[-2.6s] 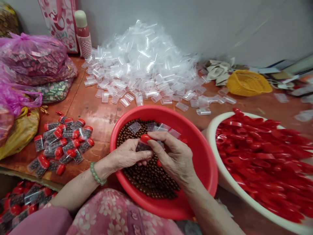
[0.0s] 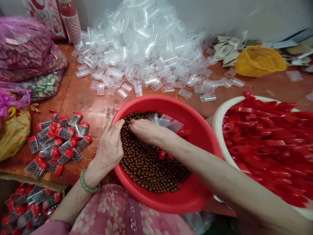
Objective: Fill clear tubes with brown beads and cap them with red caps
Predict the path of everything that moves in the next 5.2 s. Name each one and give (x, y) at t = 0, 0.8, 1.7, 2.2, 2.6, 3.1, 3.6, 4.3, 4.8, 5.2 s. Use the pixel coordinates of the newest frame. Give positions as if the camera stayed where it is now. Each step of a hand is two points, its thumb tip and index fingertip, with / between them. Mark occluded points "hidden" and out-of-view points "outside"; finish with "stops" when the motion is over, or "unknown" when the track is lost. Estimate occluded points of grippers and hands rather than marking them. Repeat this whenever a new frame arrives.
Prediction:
clear plastic tube: hidden (142, 142) (146, 145) (146, 143) (149, 148) (145, 148) (146, 140) (145, 143) (140, 139) (141, 139)
red tube cap: hidden hidden hidden hidden hidden hidden (170, 141) (160, 142) (157, 152) (150, 156)
left hand: (118, 136)/(126, 121) (146, 150)/(145, 131) (155, 153)/(151, 146) (156, 154)/(155, 146) (156, 157)/(157, 149) (154, 157)/(155, 156) (156, 149)/(154, 142) (162, 155)/(150, 146) (158, 151)/(148, 140) (156, 150)/(149, 140)
right hand: (137, 131)/(132, 133) (140, 151)/(135, 146) (168, 154)/(158, 152) (171, 153)/(163, 152) (171, 150)/(162, 150) (153, 154)/(159, 158) (176, 153)/(165, 152) (158, 136)/(156, 134) (155, 152)/(146, 131) (152, 158)/(143, 144)

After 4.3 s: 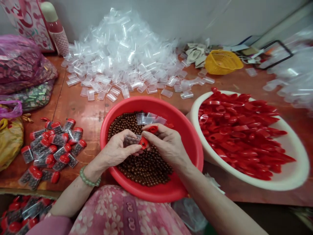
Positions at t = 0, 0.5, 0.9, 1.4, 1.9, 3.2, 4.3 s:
clear plastic tube: (132, 140) (127, 136) (128, 136) (132, 138) (131, 137) (133, 139) (131, 148)
red tube cap: (146, 138) (143, 146) (137, 151) (148, 128) (138, 131) (134, 133) (128, 133)
left hand: (147, 148)/(138, 142) (142, 144)/(135, 137) (140, 144)/(136, 137) (143, 144)/(142, 140) (137, 142)/(139, 141) (134, 145)/(134, 145) (135, 134)/(139, 145)
right hand: (143, 133)/(142, 131) (142, 147)/(132, 129) (140, 153)/(129, 140) (147, 134)/(146, 126) (141, 134)/(139, 129) (136, 137)/(132, 135) (126, 147)/(127, 128)

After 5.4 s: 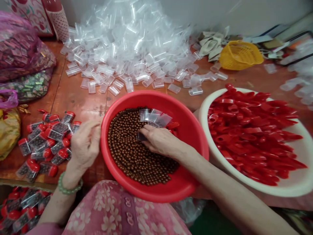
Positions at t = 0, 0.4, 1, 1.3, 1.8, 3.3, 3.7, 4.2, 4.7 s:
clear plastic tube: (141, 136) (140, 137) (136, 141) (138, 139) (137, 139) (137, 143) (131, 136) (132, 135) (125, 132)
red tube cap: hidden hidden hidden hidden hidden hidden (139, 155) (134, 149) (143, 141)
left hand: (99, 130)/(101, 123) (116, 133)/(122, 130) (137, 149)/(135, 127) (141, 147)/(145, 132) (141, 146)/(146, 141) (146, 147)/(149, 142) (143, 141)/(142, 136) (142, 140)/(142, 136) (140, 136)/(137, 133)
right hand: (145, 140)/(143, 136) (135, 151)/(129, 148) (137, 149)/(126, 139) (141, 147)/(134, 131) (145, 147)/(147, 137) (162, 145)/(158, 136) (157, 147)/(148, 144) (141, 155)/(133, 153) (148, 147)/(146, 142)

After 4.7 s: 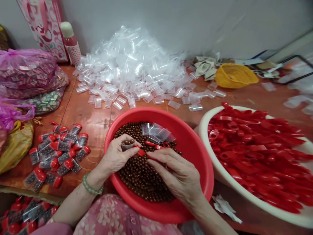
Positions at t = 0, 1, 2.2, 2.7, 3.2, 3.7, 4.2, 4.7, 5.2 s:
clear plastic tube: (128, 145) (135, 145) stops
red tube cap: (142, 153) (156, 147) (146, 136) (142, 134) (137, 138) (146, 139) (138, 137) (138, 137) (135, 137)
left hand: (142, 149)/(139, 146) (148, 159)/(145, 149) (142, 157)/(145, 142) (134, 154)/(145, 144) (138, 154)/(146, 148) (142, 155)/(146, 148) (130, 156)/(146, 145) (131, 154)/(146, 146) (139, 151)/(147, 149)
right hand: (150, 160)/(147, 155) (157, 147)/(156, 136) (148, 137)/(147, 127) (143, 131)/(144, 123) (140, 136)/(135, 129) (150, 137)/(142, 132) (144, 135)/(139, 128) (143, 135)/(137, 128) (141, 136)/(135, 130)

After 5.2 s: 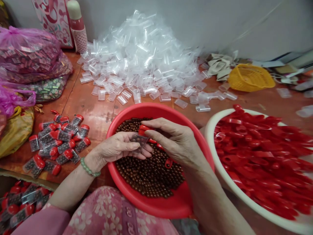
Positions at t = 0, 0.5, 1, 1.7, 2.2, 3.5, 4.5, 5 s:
clear plastic tube: (139, 141) (138, 142) (140, 140) (138, 142) (136, 142) (128, 151) hidden hidden
red tube cap: (144, 131) (145, 134) (150, 129) (143, 135) (142, 137) hidden hidden hidden
clear plastic tube: hidden hidden hidden hidden hidden hidden (145, 126) (139, 127)
left hand: (143, 147)/(151, 145) (142, 145)/(148, 147) (146, 146)/(150, 142) (146, 149)/(151, 144) (146, 148)/(150, 145) (130, 131)/(129, 144) (124, 134)/(127, 133) (121, 133)/(126, 132)
right hand: (146, 131)/(140, 125) (150, 137)/(141, 134) (152, 131)/(152, 124) (143, 136)/(147, 133) (137, 146)/(141, 133) (121, 150)/(123, 132) (150, 150)/(153, 151) (139, 133)/(140, 127)

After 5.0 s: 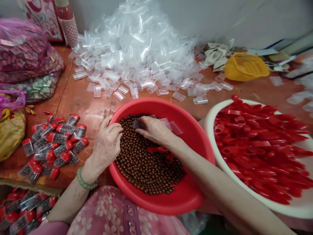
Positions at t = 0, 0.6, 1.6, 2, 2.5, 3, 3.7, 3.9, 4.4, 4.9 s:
clear plastic tube: (138, 124) (124, 141) (148, 147) (147, 151) hidden outside (165, 191) (158, 186) (147, 173) (132, 168)
red tube cap: hidden hidden hidden hidden hidden hidden (160, 161) (156, 157) (157, 151) (162, 151)
left hand: (120, 132)/(125, 131) (118, 131)/(125, 129) (147, 150)/(146, 141) (145, 150)/(141, 139) (154, 178)/(145, 161) (161, 191)/(155, 174) (166, 171)/(153, 152) (164, 168)/(152, 150) (158, 162)/(148, 151) (152, 154)/(140, 144)
right hand: (138, 129)/(139, 124) (129, 147)/(122, 141) (149, 147)/(141, 143) (152, 147)/(146, 147) (149, 159)/(141, 156) (159, 187)/(168, 177) (171, 133)/(169, 129) (162, 139)/(163, 133) (165, 148)/(166, 141) (173, 153)/(189, 146)

